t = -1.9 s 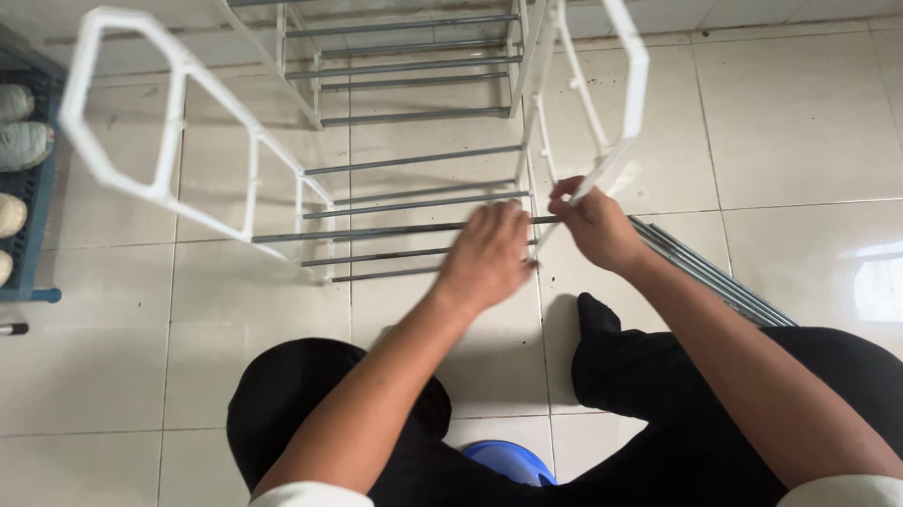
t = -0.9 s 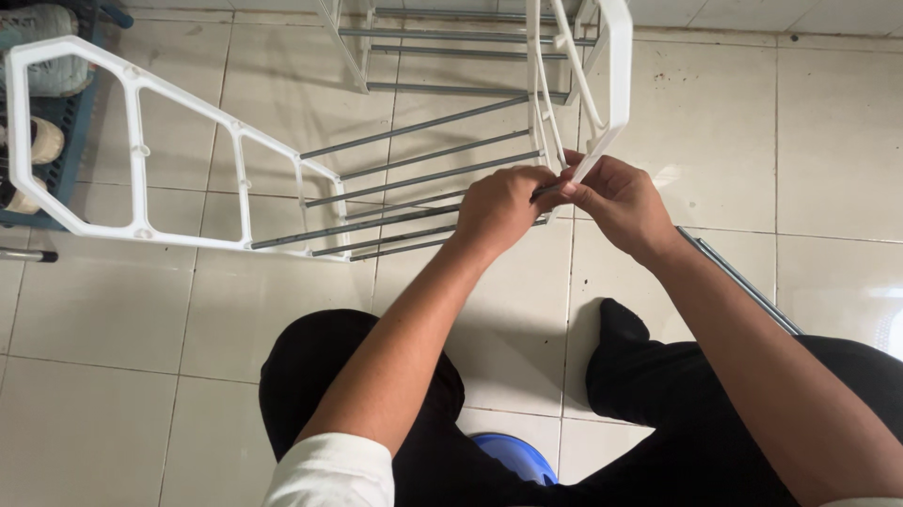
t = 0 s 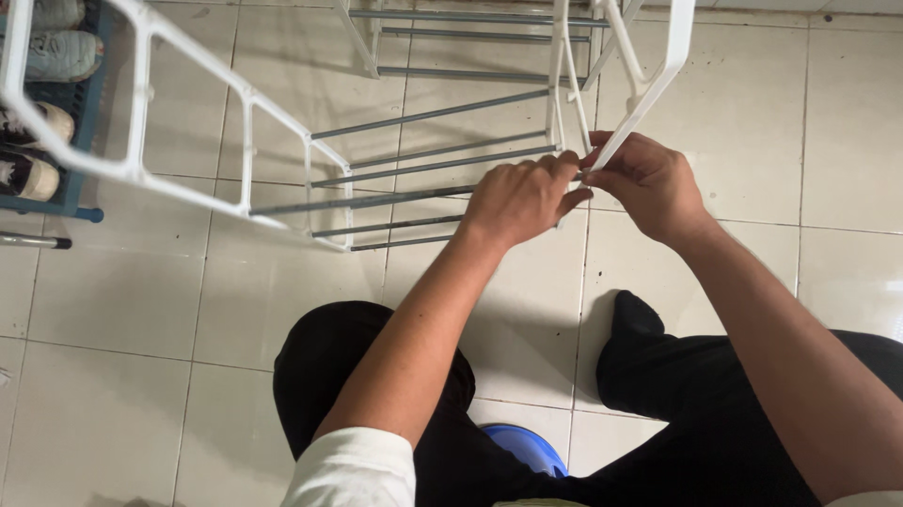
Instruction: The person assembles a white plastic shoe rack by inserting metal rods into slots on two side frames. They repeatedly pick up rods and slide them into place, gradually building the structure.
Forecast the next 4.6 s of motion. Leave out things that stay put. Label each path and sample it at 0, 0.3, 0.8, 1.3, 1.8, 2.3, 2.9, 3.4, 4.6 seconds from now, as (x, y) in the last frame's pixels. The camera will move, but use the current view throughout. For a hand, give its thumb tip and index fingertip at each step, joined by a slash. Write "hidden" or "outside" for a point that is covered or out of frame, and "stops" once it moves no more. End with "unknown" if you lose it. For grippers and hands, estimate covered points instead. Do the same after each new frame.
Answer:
partly assembled white shoe rack: (416, 169) (416, 169) (420, 174) (421, 167) (459, 168) (478, 180) (486, 182) (493, 173) (472, 173)
grey metal rod: (416, 194) (416, 192) (425, 204) (417, 189) (460, 165) (478, 190) (487, 193) (502, 188) (467, 197)
left hand: (587, 190)/(558, 169) (573, 178)/(562, 166) (574, 175)/(576, 164) (556, 181)/(556, 152) (336, 205)/(262, 202) (372, 186)/(311, 187) (385, 196)/(316, 189) (404, 201)/(318, 200) (633, 288)/(627, 269)
right hand: (592, 177)/(590, 157) (595, 179)/(593, 163) (597, 171)/(600, 142) (587, 166)/(587, 167) (623, 153)/(615, 166) (626, 154)/(647, 166) (650, 165)/(645, 175) (661, 156)/(659, 167) (707, 304)/(735, 272)

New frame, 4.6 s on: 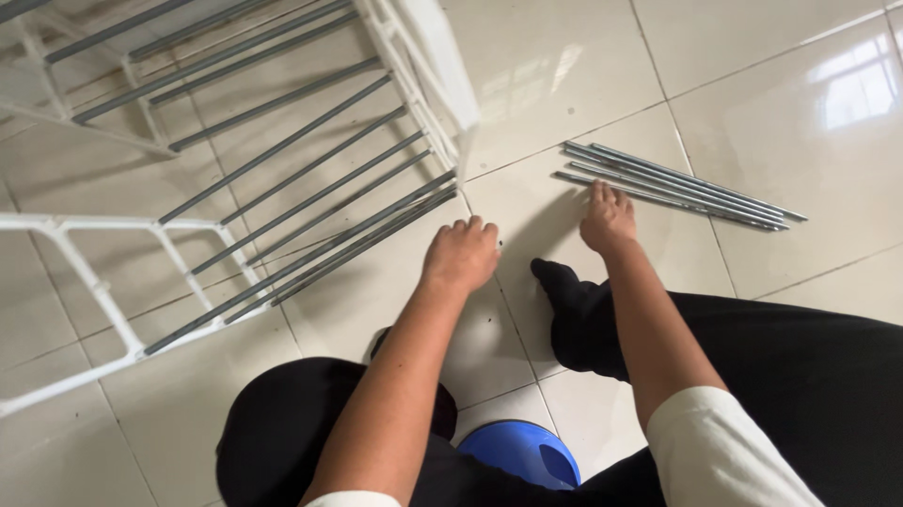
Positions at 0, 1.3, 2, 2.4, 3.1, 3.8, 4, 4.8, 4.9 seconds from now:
partly assembled white shoe rack: (310, 218) (310, 218) (310, 218) (310, 218) (315, 225) (333, 241) (330, 245) (356, 265) (356, 264)
grey metal rod: (303, 262) (303, 262) (303, 262) (303, 262) (325, 283) (341, 304) (337, 306) (334, 331) (334, 330)
grey metal rod: (663, 201) (594, 228) (336, 229) (300, 263) (331, 256) (291, 294) (314, 278) (297, 326) (295, 325)
left hand: (497, 254)/(485, 237) (450, 234)/(449, 225) (195, 378)/(185, 378) (108, 437)/(81, 440) (168, 378)/(110, 356) (140, 394)/(137, 384) (140, 398)/(134, 389) (141, 395)/(146, 393) (155, 385)/(150, 391)
right hand: (590, 219)/(599, 178) (500, 243)/(499, 231) (297, 288)/(312, 256) (260, 276)/(280, 252) (272, 285)/(292, 267) (275, 316)/(267, 295) (303, 299)/(286, 290) (252, 350)/(280, 324) (250, 350)/(280, 325)

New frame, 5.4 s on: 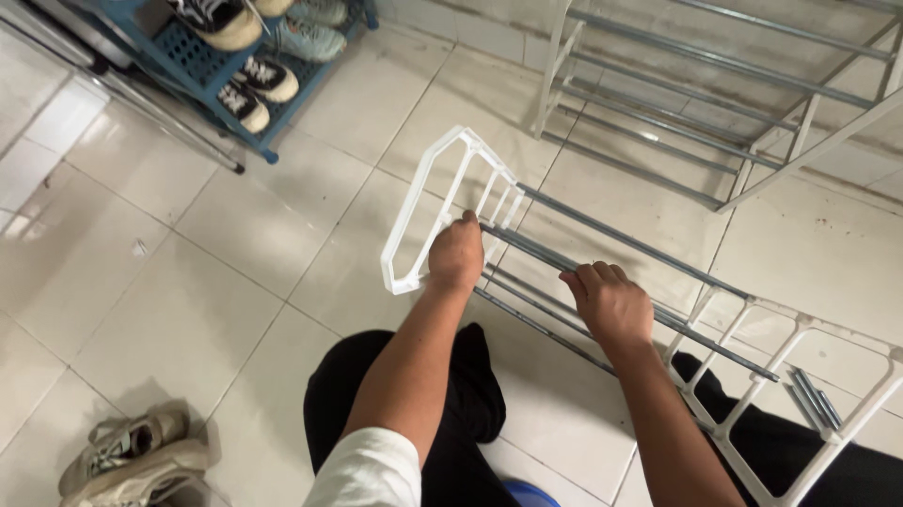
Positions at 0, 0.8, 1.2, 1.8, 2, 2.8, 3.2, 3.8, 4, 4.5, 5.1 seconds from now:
partly assembled white shoe rack: (600, 289) (616, 296) (624, 303) stops
grey metal rod: (621, 299) (629, 304) (630, 314) (636, 323) (636, 320) (636, 319) (636, 320) (636, 324) (637, 319) (643, 312) (642, 310)
left hand: (466, 230)/(467, 225) (490, 232)/(492, 233) (491, 243)/(493, 243) (492, 241)/(494, 238) (492, 242)/(493, 232) (496, 230)/(493, 214) (498, 228)/(495, 218) (500, 231)/(501, 221) (500, 228)/(502, 220) (499, 227)/(500, 219) (501, 231)/(497, 207)
right hand: (562, 274)/(581, 278) (533, 262)/(555, 262) (538, 251)/(545, 263) (520, 233)/(529, 261) (519, 248)/(533, 249) (515, 239)/(532, 246) (521, 226)/(526, 239) (525, 227)/(532, 241) (524, 225)/(534, 242) (525, 228)/(532, 240) (531, 241)/(553, 247)

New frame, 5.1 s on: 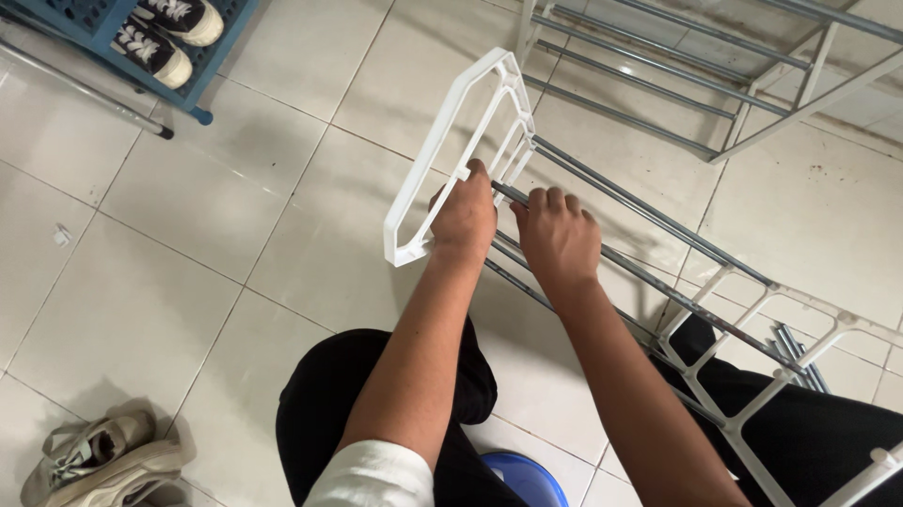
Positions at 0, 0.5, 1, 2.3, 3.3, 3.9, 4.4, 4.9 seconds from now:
partly assembled white shoe rack: (618, 262) (621, 263) (627, 257) (631, 247) (603, 255) stops
grey metal rod: (642, 275) (638, 280) (647, 270) (655, 232) (613, 265) (621, 257) stops
left hand: (477, 196)/(469, 168) (475, 189)/(468, 165) (478, 183)/(474, 170) (505, 216)/(483, 182) (698, 279)/(673, 274) (700, 266)/(672, 263) (705, 263)/(677, 261) (709, 261)/(681, 261)
right hand: (512, 207)/(538, 211) (520, 190)/(530, 214) (570, 230)/(585, 225) (750, 292)/(836, 294) (832, 272)/(792, 286) (804, 273)/(810, 269) (818, 270)/(821, 262) (806, 252)/(817, 268)

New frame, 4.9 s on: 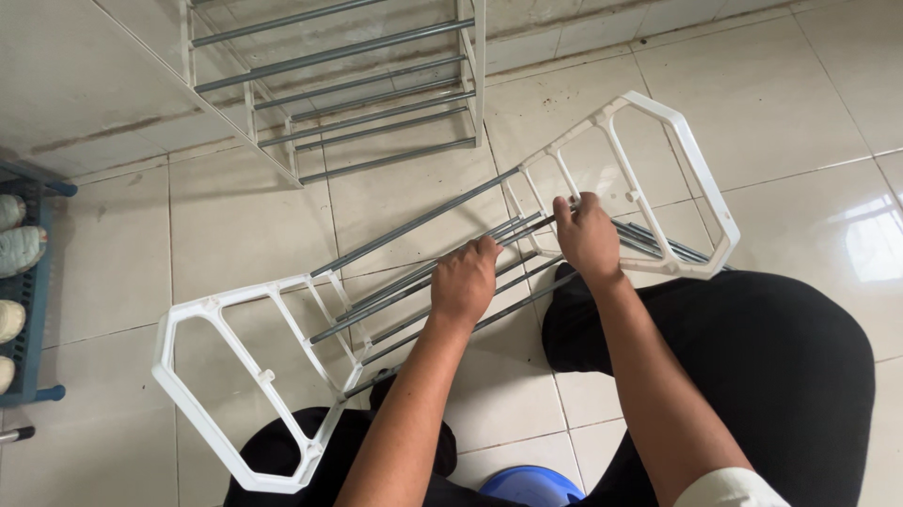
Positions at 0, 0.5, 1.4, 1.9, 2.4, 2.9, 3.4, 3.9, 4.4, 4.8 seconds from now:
partly assembled white shoe rack: (443, 282) (444, 285) (451, 277) (448, 255) (451, 250) (451, 225) (442, 239) stops
grey metal rod: hidden hidden hidden (451, 316) (459, 310) (462, 274) stops
grey metal rod: (443, 273) (444, 276) (451, 275) (445, 253) (450, 249) (453, 211) (442, 215) stops
left hand: (498, 244)/(483, 255) (500, 253)/(489, 259) (379, 255)/(347, 268) (335, 282)/(293, 303) (339, 279)/(305, 301) (403, 253)/(343, 235) (505, 313)/(491, 252) (494, 288)/(501, 248) (518, 270)/(522, 245) (602, 303)/(612, 275)
right hand: (557, 198)/(579, 202) (560, 209)/(580, 217) (544, 212)/(582, 211) (556, 204)/(575, 214) (565, 208)/(576, 213) (507, 235)/(524, 207) (513, 289)/(510, 267) (532, 283)/(519, 239) (529, 280)/(529, 240) (643, 279)/(653, 265)

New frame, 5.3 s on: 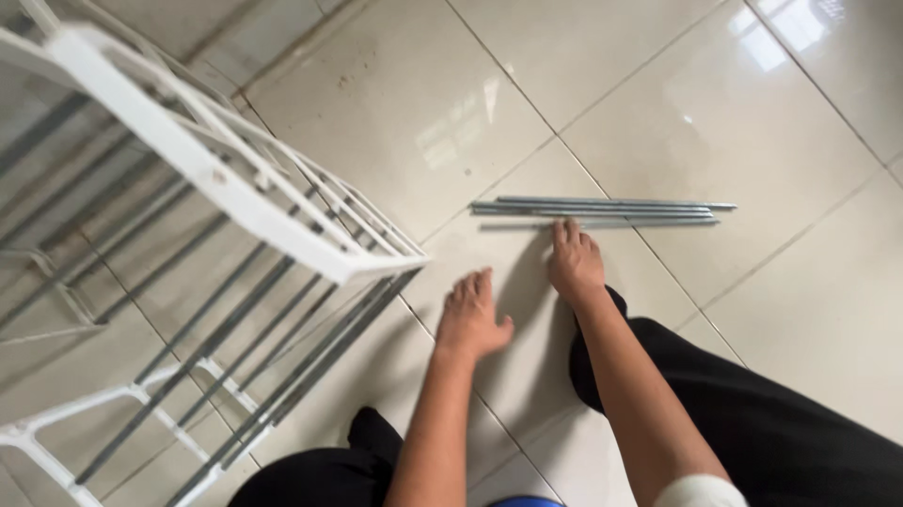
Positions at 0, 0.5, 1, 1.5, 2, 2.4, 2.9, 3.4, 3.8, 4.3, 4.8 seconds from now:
partly assembled white shoe rack: (233, 352) (233, 352) (233, 352) (233, 352) (233, 352) (259, 349) (282, 358) (277, 386) (287, 405) (300, 407) (310, 402)
grey metal rod: (282, 392) (282, 392) (282, 392) (282, 392) (282, 392) (282, 385) (302, 413) (304, 461) (293, 491) (323, 505) (332, 497)
grey metal rod: (205, 349) (205, 349) (205, 349) (205, 349) (205, 349) (219, 348) (248, 360) (260, 400) (284, 416) (297, 426) (305, 418)
grey metal rod: (595, 225) (567, 244) (592, 210) (414, 347) (334, 407) (334, 407) (307, 466) outside outside outside outside
left hand: (507, 320)/(484, 269) (490, 315)/(463, 262) (460, 332)/(440, 283) (378, 392)/(348, 353) outside/(149, 487) outside/(172, 502) (171, 497)/(116, 505) outside outside outside (92, 497)/(54, 503)
right hand: (561, 252)/(562, 222) (538, 251)/(532, 243) (514, 224)/(498, 210) (361, 352)/(354, 332) (278, 366)/(262, 344) (274, 374)/(274, 350) (285, 445)/(288, 421) (166, 477)/(167, 450) (197, 468)/(195, 448) (135, 461)/(133, 439) (160, 471)/(141, 464)

